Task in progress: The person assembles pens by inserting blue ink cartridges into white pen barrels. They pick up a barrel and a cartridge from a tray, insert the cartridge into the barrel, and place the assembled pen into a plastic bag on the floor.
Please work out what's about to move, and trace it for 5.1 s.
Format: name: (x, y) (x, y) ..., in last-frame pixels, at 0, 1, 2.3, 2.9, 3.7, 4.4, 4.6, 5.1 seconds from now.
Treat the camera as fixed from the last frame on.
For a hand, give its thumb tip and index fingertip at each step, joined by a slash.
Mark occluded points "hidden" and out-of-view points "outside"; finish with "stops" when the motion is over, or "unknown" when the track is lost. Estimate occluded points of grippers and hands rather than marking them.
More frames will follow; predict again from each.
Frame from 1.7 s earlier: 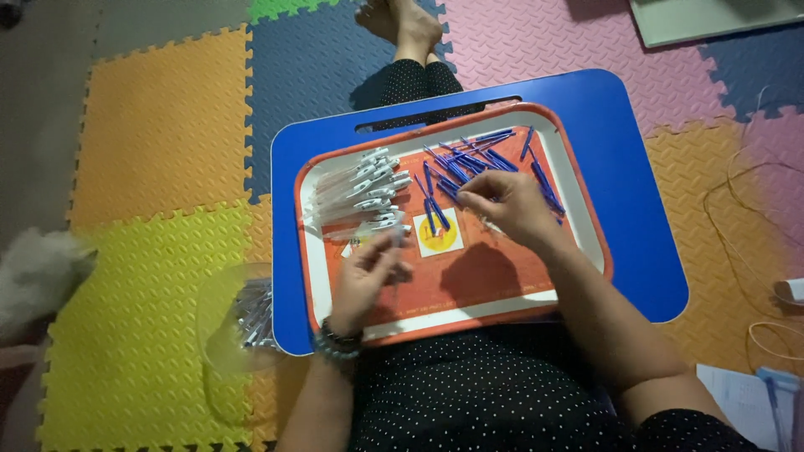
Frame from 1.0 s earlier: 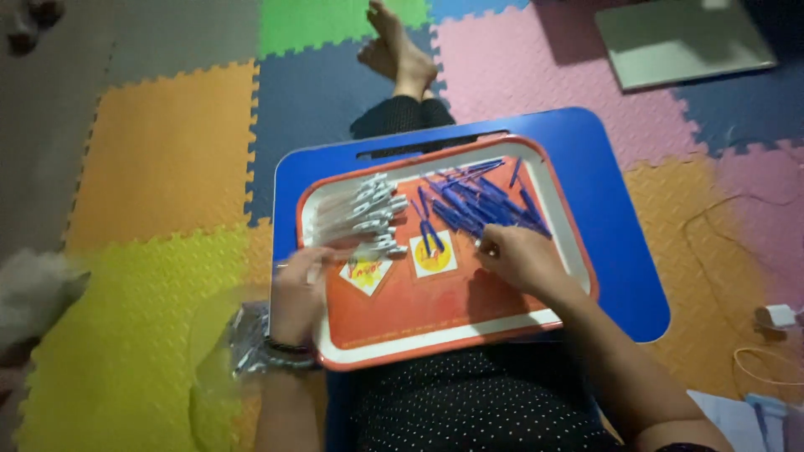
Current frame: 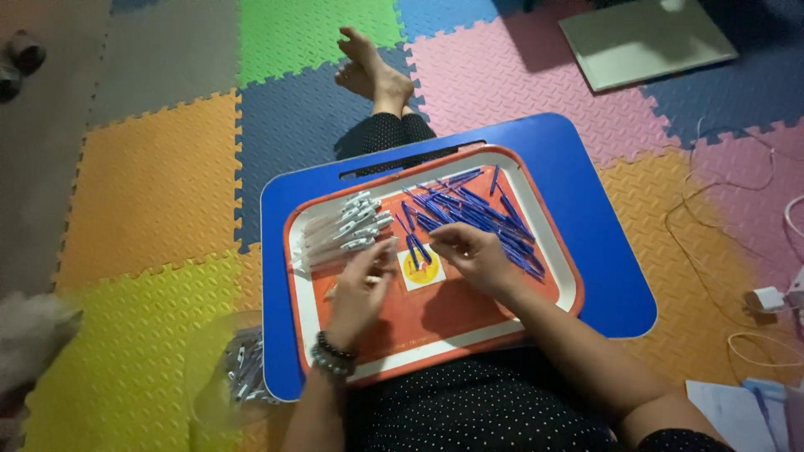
white pen barrel: (374, 262) (428, 272) (405, 265) (413, 275) (386, 269) (416, 280) stops
left hand: (392, 272)/(390, 239) (432, 296)/(427, 258) (411, 273)/(398, 240) (420, 283)/(412, 247) (383, 260)/(366, 231) (424, 285)/(416, 255) (424, 287)/(420, 259) (424, 288)/(420, 263)
right hand: (435, 248)/(433, 234) (433, 254)/(436, 249) (484, 207)/(485, 199) (431, 242)/(429, 239) (406, 258)/(422, 241) (429, 232)/(428, 208) (428, 229)/(432, 205) (429, 234)/(432, 213)

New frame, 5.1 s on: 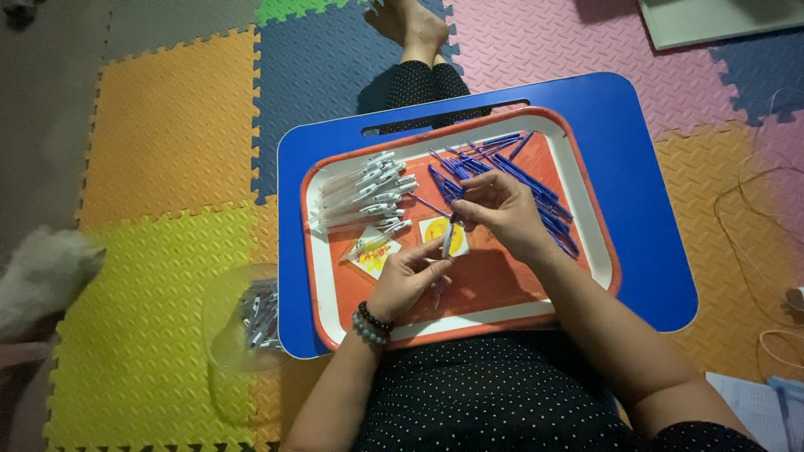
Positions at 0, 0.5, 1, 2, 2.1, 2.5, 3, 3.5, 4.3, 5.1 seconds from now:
white pen barrel: (443, 260) (440, 260) (438, 256) (441, 260) (439, 261) (439, 263) (437, 264) (239, 249) hidden hidden
white pen barrel: hidden hidden hidden hidden hidden hidden hidden (379, 234) (400, 228) (436, 235)
left hand: (447, 264)/(444, 236) (444, 263)/(445, 242) (443, 257)/(443, 240) (443, 257)/(446, 245) (443, 257)/(448, 246) (445, 259)/(448, 245) (442, 260)/(445, 245) (247, 257)/(240, 248) (404, 240)/(409, 219) (442, 254)/(437, 216)
right hand: (458, 206)/(463, 183) (456, 207)/(457, 200) (452, 207)/(456, 212) (459, 207)/(461, 216) (459, 210)/(453, 210) (453, 213)/(457, 222) (449, 212)/(461, 230) (423, 213)/(422, 204) (457, 196)/(451, 177) (445, 205)/(448, 194)

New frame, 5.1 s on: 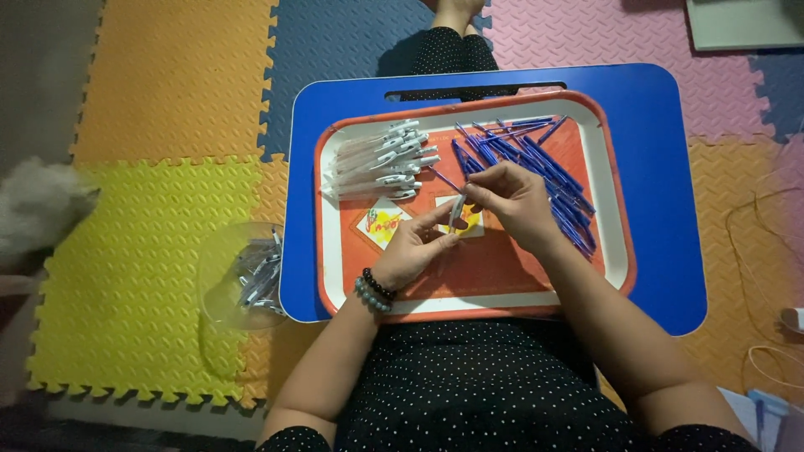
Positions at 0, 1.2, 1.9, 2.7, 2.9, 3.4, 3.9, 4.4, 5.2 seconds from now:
white pen barrel: (454, 220) (456, 234) (460, 238) (446, 233) (447, 231) (444, 232) (448, 240) (456, 241) (456, 246)
blue ink cartridge: (447, 181) (507, 153) (474, 197) hidden hidden hidden hidden hidden hidden
short blue pen tube: hidden hidden hidden hidden hidden (468, 199) (493, 178) (470, 203) (473, 202)
left hand: (457, 239)/(456, 200) (458, 237)/(452, 190) (460, 245)/(460, 207) (447, 238)/(434, 190) (447, 234)/(437, 190) (449, 234)/(438, 193) (450, 239)/(445, 204) (458, 253)/(456, 212) (456, 252)/(459, 219)
right hand: (468, 189)/(472, 178) (502, 176)/(521, 129) (480, 194)/(516, 126) (473, 200)/(480, 198) (473, 209)/(479, 201) (469, 208)/(471, 197) (492, 182)/(507, 158) (480, 188)/(490, 168) (478, 187)/(479, 173)

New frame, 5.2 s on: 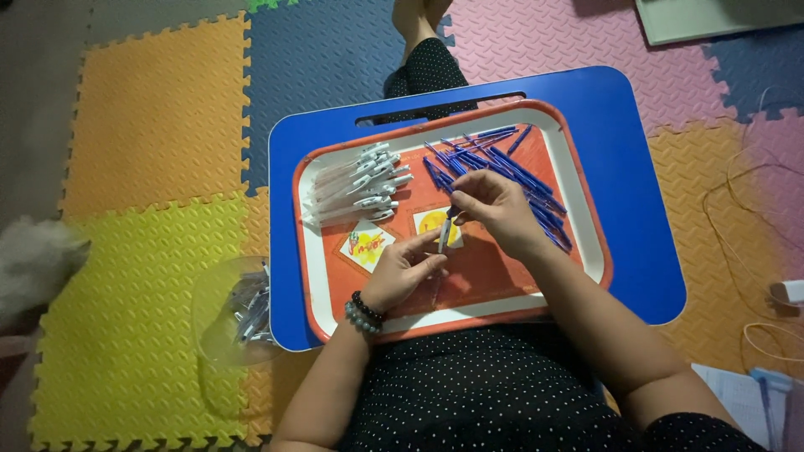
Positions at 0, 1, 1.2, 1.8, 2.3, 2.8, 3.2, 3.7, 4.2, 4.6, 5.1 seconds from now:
white pen barrel: (441, 255) (437, 260) (437, 255) (432, 257) (429, 252) (216, 276) hidden hidden hidden hidden hidden
white pen barrel: hidden hidden hidden hidden hidden hidden hidden (365, 208) (436, 221) (443, 231) (422, 229)
left hand: (442, 261)/(441, 229) (441, 255)/(443, 226) (440, 251)/(442, 225) (433, 252)/(438, 231) (428, 251)/(433, 232) (220, 280)/(212, 270) (333, 216)/(337, 204) (389, 209)/(389, 190) (439, 235)/(431, 207) (445, 244)/(442, 217) (431, 234)/(425, 210)
right hand: (455, 196)/(456, 182) (447, 204)/(448, 208) (448, 205)/(451, 212) (445, 210)/(446, 214) (450, 202)/(446, 206) (489, 210)/(484, 211) (474, 216)/(477, 211) (461, 206)/(466, 196) (460, 183)/(460, 171) (452, 200)/(456, 190) (500, 173)/(506, 163)

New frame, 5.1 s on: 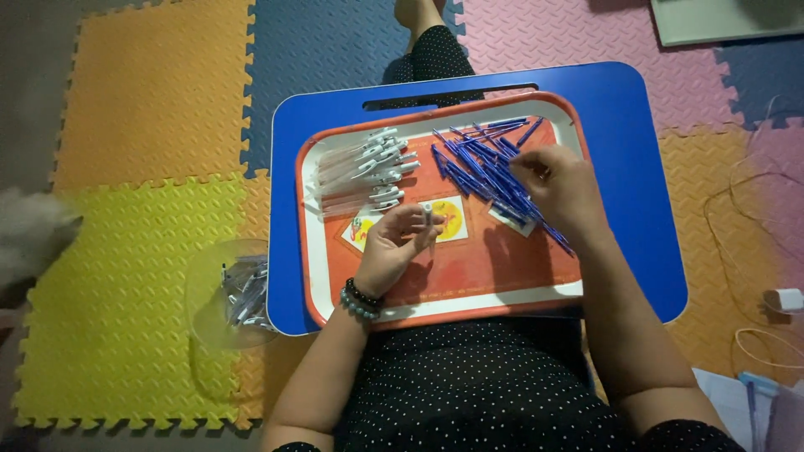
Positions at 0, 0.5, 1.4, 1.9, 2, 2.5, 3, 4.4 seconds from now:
white pen barrel: (427, 223) (423, 218) (433, 231) (431, 234) (428, 233) (413, 221) (431, 232) (438, 237)
blue ink cartridge: hidden hidden (446, 155) (440, 178) (434, 192) hidden hidden hidden
left hand: (436, 230)/(431, 205) (424, 223)/(418, 199) (441, 232)/(436, 205) (439, 231)/(433, 204) (436, 229)/(430, 201) (413, 217)/(398, 182) (438, 234)/(432, 203) (438, 242)/(442, 225)
right hand: (509, 170)/(516, 161) (453, 163)/(458, 154) (447, 148)/(451, 104) (442, 164)/(438, 134) (438, 170)/(429, 162) (446, 203)/(455, 197) (463, 181)/(459, 177) (460, 180)/(458, 180)

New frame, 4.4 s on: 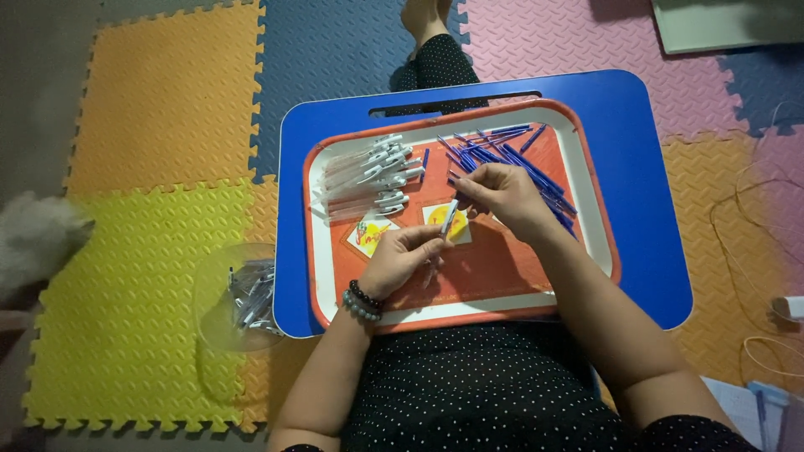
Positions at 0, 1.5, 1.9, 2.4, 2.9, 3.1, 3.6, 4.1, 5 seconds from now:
white pen barrel: (441, 239) (438, 246) (434, 238) (219, 269) (227, 319) stops
white pen barrel: hidden hidden hidden hidden hidden hidden (372, 201) (382, 199) (434, 226)
left hand: (440, 244)/(444, 227) (437, 244)/(443, 234) (429, 240)/(435, 229) (221, 280)/(215, 276) (326, 212)/(333, 193) (365, 212)/(368, 196) (365, 212)/(366, 197) (380, 210)/(386, 193) (438, 244)/(438, 222)
right hand: (462, 183)/(461, 183) (460, 195)/(459, 199) (463, 189)/(454, 184) (489, 289)/(490, 284) (452, 299)/(451, 294) (531, 289)/(530, 278) (529, 243)/(531, 239) (454, 182)/(455, 173) (443, 200)/(444, 195)

